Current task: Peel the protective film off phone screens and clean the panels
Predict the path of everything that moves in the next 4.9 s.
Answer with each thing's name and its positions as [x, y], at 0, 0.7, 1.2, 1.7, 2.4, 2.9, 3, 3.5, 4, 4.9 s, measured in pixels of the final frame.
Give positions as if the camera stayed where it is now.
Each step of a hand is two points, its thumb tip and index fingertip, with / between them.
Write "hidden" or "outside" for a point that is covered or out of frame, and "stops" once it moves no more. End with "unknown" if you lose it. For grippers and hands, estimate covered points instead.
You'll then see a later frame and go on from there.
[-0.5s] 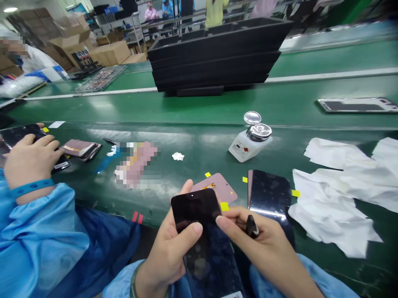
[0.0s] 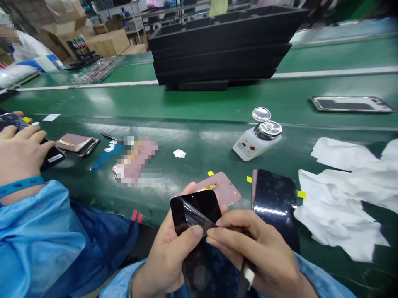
phone screen with mauve back and orange flex cable: [204, 247] [203, 245] [195, 231] [192, 226] [205, 242] [198, 240] [196, 239] [182, 231] [184, 232] [204, 239]
black tweezers: [246, 275] [374, 231] outside [387, 233] [315, 222] [304, 223] [309, 221] [314, 237] [371, 287] [363, 119]
white cleaning wipe: [326, 219] [326, 219] [326, 219] [314, 213] [260, 226] [242, 220] [237, 217] [222, 206] [251, 201] [292, 133]
left hand: [199, 222]/[188, 187] [196, 211]/[185, 186] [218, 216]/[191, 180] [206, 211]/[182, 178] [216, 221]/[199, 184] [208, 220]/[193, 183] [205, 220]/[193, 184] [187, 211]/[191, 178] [189, 212]/[178, 176] [127, 169]/[137, 145]
right hand: [216, 242]/[205, 240] [376, 206]/[329, 207] outside [328, 219]/[321, 221] [280, 226]/[270, 220] [271, 228]/[267, 221] [277, 221]/[271, 215] [262, 225]/[269, 224] [270, 226]/[278, 227] [298, 118]/[306, 112]

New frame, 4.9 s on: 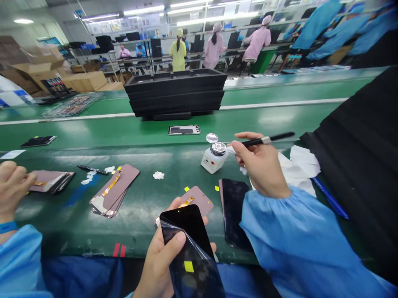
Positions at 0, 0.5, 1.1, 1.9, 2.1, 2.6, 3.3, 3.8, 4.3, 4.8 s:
phone screen with mauve back and orange flex cable: [192, 258] [187, 253] [195, 263] [204, 273] [199, 267] [197, 267] [210, 279] [201, 265] [201, 269] [198, 262]
black tweezers: [260, 141] [306, 144] [349, 230] [218, 198] [203, 200] [196, 201] [195, 203] [197, 203] [194, 203] [191, 202]
white cleaning wipe: [234, 151] [260, 157] [298, 216] [210, 218] [195, 214] [192, 215] [194, 214] [195, 214] [193, 216] [190, 211]
left hand: [110, 197]/[120, 173] [174, 218]/[183, 207] [191, 230]/[175, 203] [177, 233]/[190, 218] [180, 235]/[188, 217] [186, 242]/[178, 208] [74, 189]/[83, 182] [195, 240]/[189, 214] [189, 248]/[170, 212] [186, 242]/[172, 210]
right hand: [231, 142]/[236, 137] [260, 148]/[268, 146] [289, 201]/[292, 201] [204, 197]/[201, 208] [196, 199]/[192, 215] [188, 201]/[192, 223] [191, 203]/[191, 225] [192, 202]/[186, 218] [188, 201]/[182, 220] [188, 196]/[177, 219]

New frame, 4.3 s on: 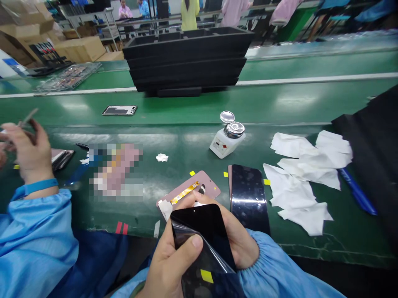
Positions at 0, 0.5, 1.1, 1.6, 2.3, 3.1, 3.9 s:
phone screen with mauve back and orange flex cable: [204, 257] [201, 250] [201, 252] [197, 250] [194, 247] [162, 251] [197, 243]
black tweezers: [201, 190] [198, 189] [203, 189] [199, 188] [226, 180] [214, 189] [207, 181]
white cleaning wipe: [198, 204] [196, 199] [197, 199] [194, 200] [218, 198] hidden [220, 217]
left hand: [193, 236]/[172, 197] [189, 230]/[174, 195] [25, 135]/[71, 124] [167, 207]/[177, 193] [185, 221]/[185, 208] unknown
right hand: [195, 188]/[186, 207] [195, 183]/[181, 207] [193, 185]/[185, 201] [193, 185]/[182, 204] [216, 173]/[211, 187] [191, 208]/[194, 213] [192, 192]/[206, 209]

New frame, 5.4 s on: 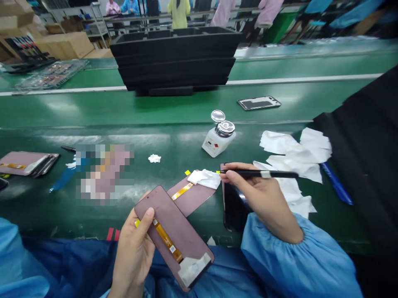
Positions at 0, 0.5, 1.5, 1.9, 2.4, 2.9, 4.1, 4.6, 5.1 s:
phone screen with mauve back and orange flex cable: [174, 238] [176, 240] [217, 263] [201, 249] [202, 253] [205, 257] [205, 256] [204, 256] [200, 255]
black tweezers: [258, 174] [233, 179] [242, 184] [283, 112] [278, 131] [238, 193] [225, 190] stops
white cleaning wipe: [205, 178] [202, 180] [211, 200] [251, 145] [253, 164] [202, 216] [198, 210] [196, 210] [194, 209]
left hand: [155, 206]/[151, 198] [157, 207]/[152, 199] [212, 231]/[214, 215] [188, 216]/[181, 192] [187, 220]/[180, 195] [190, 219]/[184, 198] stops
right hand: [228, 170]/[226, 168] [212, 184]/[208, 180] [215, 184]/[212, 174] [242, 118]/[245, 113] [243, 133]/[245, 125] [199, 205]/[198, 190] [192, 200]/[191, 199] stops

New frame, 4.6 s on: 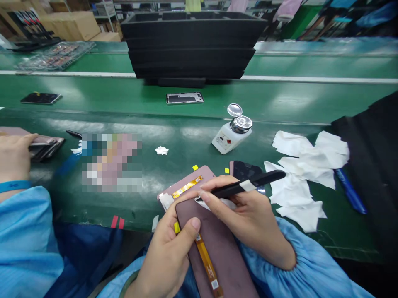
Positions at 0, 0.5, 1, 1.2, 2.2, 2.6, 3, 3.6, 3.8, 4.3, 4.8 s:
phone screen with mauve back and orange flex cable: [214, 251] [211, 250] [206, 251] [204, 249] [206, 250] [208, 249] [207, 248] [204, 251] [204, 249] [199, 250] [199, 252]
black tweezers: [241, 185] [239, 185] [244, 185] [231, 190] [235, 186] [238, 184] [230, 186] [244, 185] [270, 176] [225, 186] [211, 187]
white cleaning wipe: [208, 204] [206, 203] [204, 205] [192, 204] [199, 208] [204, 208] [197, 205] [204, 208] [223, 204] [193, 211] [188, 210]
left hand: [200, 215]/[195, 194] [198, 213]/[194, 194] [193, 214]/[189, 193] [190, 213]/[186, 192] [191, 215]/[187, 194] [193, 213]/[190, 193] [193, 211]/[189, 194] [190, 213]/[186, 193] [187, 213]/[184, 193] [184, 212]/[179, 191] [184, 213]/[181, 194]
right hand: [203, 193]/[199, 194] [203, 193]/[200, 192] [201, 193]/[198, 190] [193, 197]/[190, 190] [197, 194]/[194, 190] [200, 193]/[196, 188] [195, 194]/[191, 190] [201, 191]/[199, 189] [216, 182]/[216, 174] [186, 196]/[180, 185] [184, 196]/[178, 185]

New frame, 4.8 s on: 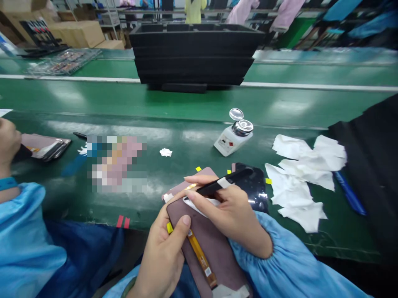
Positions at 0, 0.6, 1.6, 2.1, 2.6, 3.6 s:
black tweezers: [218, 185] [226, 186] [241, 176] [222, 189] [225, 184] [250, 174]
white cleaning wipe: [196, 206] [200, 206] [209, 202] [193, 202] [198, 205] [209, 185]
right hand: [192, 193]/[186, 183] [195, 194]/[189, 188] [201, 185]/[200, 179] [189, 193]/[184, 183] [193, 193]/[190, 180] [209, 176]/[205, 166]

